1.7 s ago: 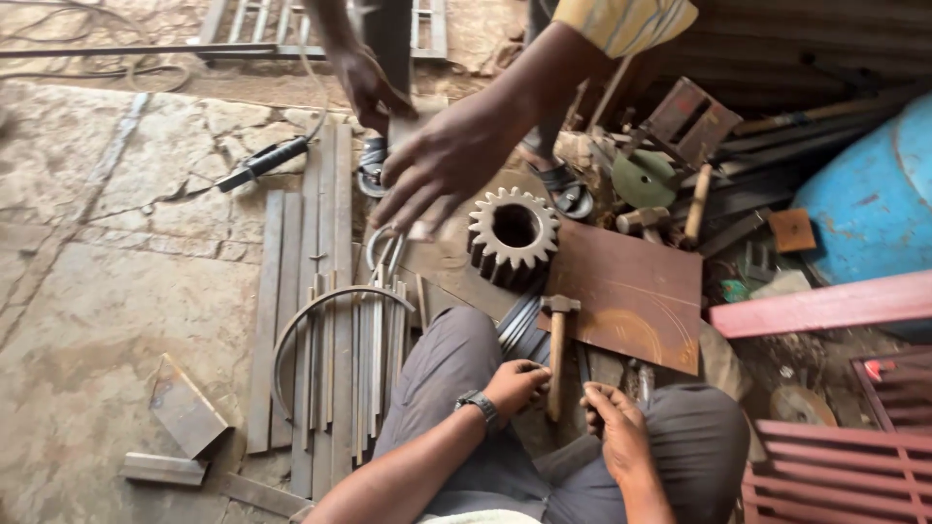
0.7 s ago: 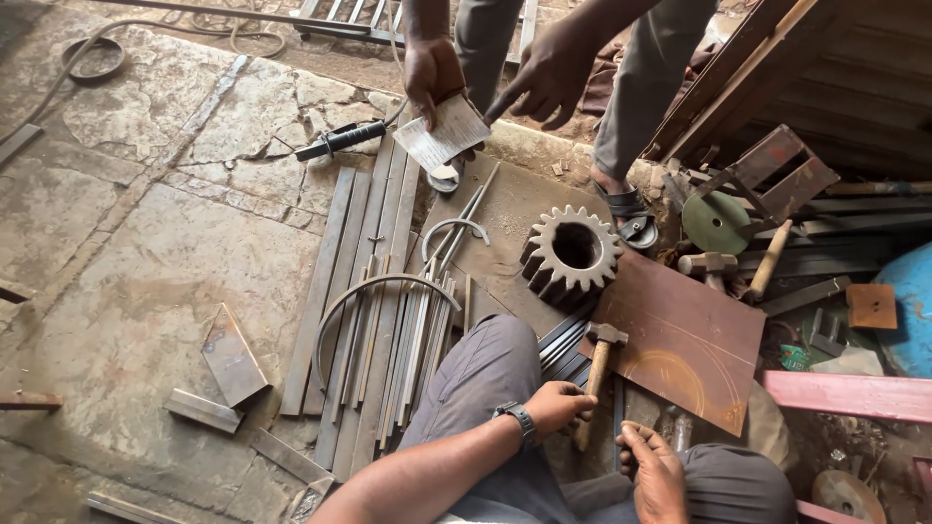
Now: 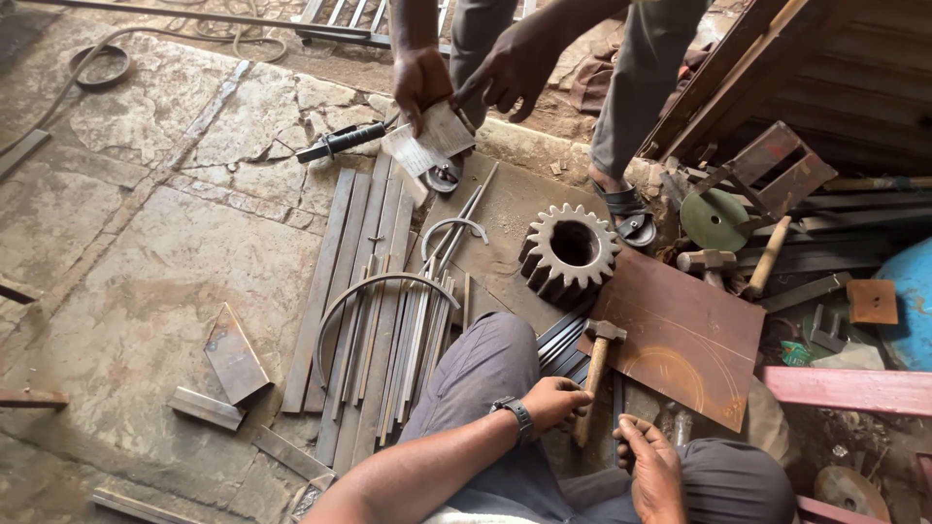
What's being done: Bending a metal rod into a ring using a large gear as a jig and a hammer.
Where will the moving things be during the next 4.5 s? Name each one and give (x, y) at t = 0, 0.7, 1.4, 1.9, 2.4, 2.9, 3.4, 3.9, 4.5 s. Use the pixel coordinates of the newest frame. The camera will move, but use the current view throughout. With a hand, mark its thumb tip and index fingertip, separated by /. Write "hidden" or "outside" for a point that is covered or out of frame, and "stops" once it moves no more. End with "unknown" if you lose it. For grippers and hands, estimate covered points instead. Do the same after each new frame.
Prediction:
folded white paper slip: (427, 141) (427, 141) (454, 170) (661, 373) (687, 368) (679, 430) (697, 418) (689, 420) (658, 419)
left hand: (590, 395)/(588, 400) (496, 280)/(524, 292) (421, 184)/(438, 190) (589, 355)/(587, 349) (616, 371)/(620, 380) (633, 393)/(647, 402) (642, 431)/(656, 384) (633, 408)/(620, 381) (634, 425)/(629, 402)

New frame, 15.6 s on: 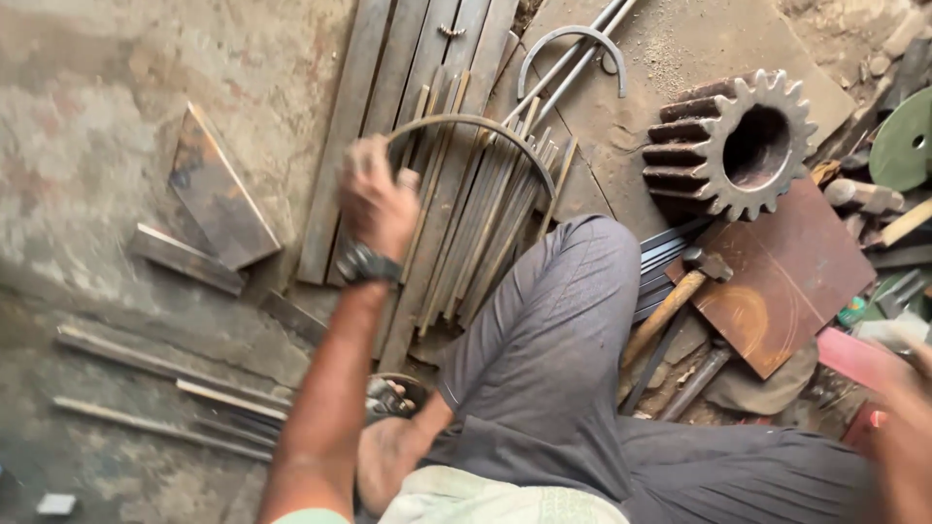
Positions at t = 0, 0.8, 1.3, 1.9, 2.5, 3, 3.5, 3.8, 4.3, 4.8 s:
wooden-handled hammer: (668, 306) (668, 306) (668, 306) (668, 306) (668, 306) (668, 306) (668, 306) (646, 315) (914, 286) (801, 218)
large curved metal rod: (459, 118) (465, 121) (459, 114) (424, 107) (525, 88) (802, 170) (791, 188) (797, 182) (792, 182) (821, 162)
left hand: (417, 174)/(391, 144) (388, 160)/(388, 140) (383, 154)/(380, 138) (361, 211)/(351, 206) (430, 173)/(413, 156) (664, 152)/(667, 147) (656, 170)/(656, 171) (656, 169)/(656, 169) (654, 167)/(655, 166) (651, 161)/(651, 160)

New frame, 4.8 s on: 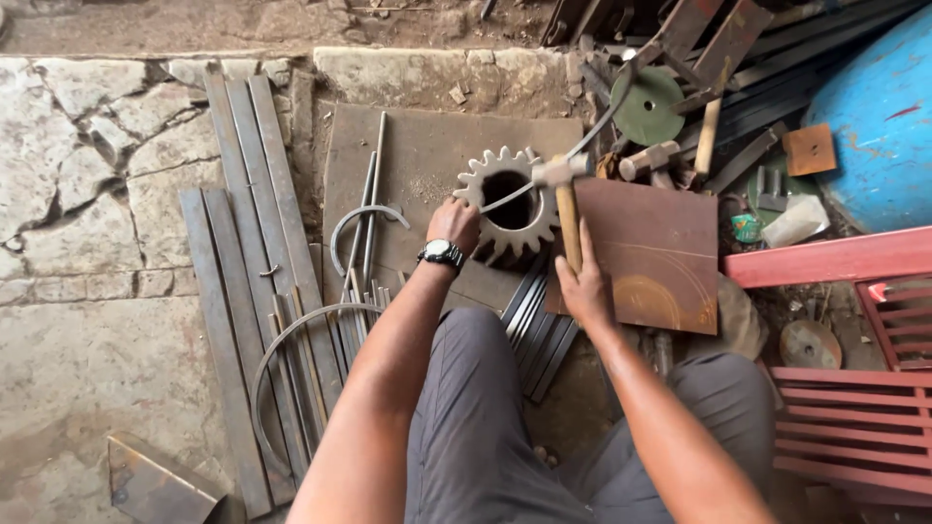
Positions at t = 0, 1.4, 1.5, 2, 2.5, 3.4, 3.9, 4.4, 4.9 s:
wooden-handled hammer: (568, 215) (509, 316) stops
large curved metal rod: (582, 144) (332, 287) (297, 302) (260, 335) (260, 342) (264, 336) (263, 347) stops
left hand: (470, 226)/(470, 225) (310, 407)/(299, 399) (291, 432)/(273, 425) (269, 464)/(250, 464) (267, 469)/(252, 469) (270, 468)/(253, 466) (263, 460)/(244, 461) (252, 431)/(241, 429) (247, 432)/(239, 431)
right hand: (557, 265)/(587, 223) (461, 292)/(454, 274) (425, 297)/(423, 283) (367, 312)/(361, 297) (384, 318)/(375, 301) (390, 317)/(390, 303) (373, 321)/(376, 302) (348, 319)/(345, 304) (345, 314)/(343, 305)

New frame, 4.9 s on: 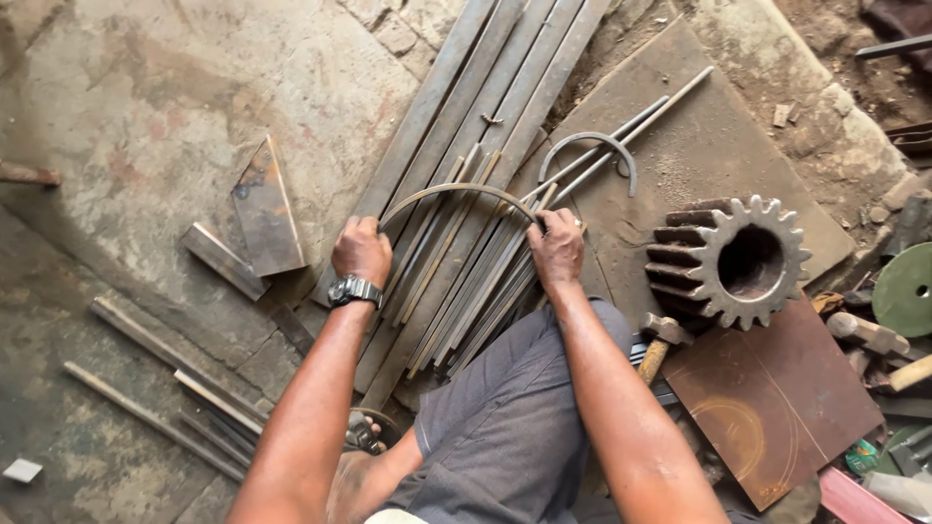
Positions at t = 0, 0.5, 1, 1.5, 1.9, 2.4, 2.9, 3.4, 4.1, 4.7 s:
wooden-handled hammer: (652, 360) (652, 360) (665, 330) (661, 322) (674, 319) (667, 335) (646, 350) (640, 357) (650, 357) (890, 390)
large curved metal rod: (454, 186) (479, 181) (466, 153) (451, 141) (443, 143) (451, 153) (471, 158) (498, 170) (813, 144) (743, 240)
left hand: (381, 234)/(377, 227) (382, 244)/(374, 231) (377, 255)/(365, 246) (376, 261)/(364, 253) (382, 254)/(364, 245) (384, 219)/(375, 216) (394, 193)/(387, 187) (408, 200)/(414, 173) (790, 154)/(736, 159) (767, 173)/(750, 180)
right hand: (533, 224)/(538, 215) (695, 325)/(708, 316) (638, 360)/(661, 357) (636, 351)/(657, 352) (646, 363)/(663, 359) (644, 382)/(659, 375) (615, 387)/(638, 390) (615, 378)/(613, 372) (623, 361)/(623, 358) (802, 415)/(864, 414)

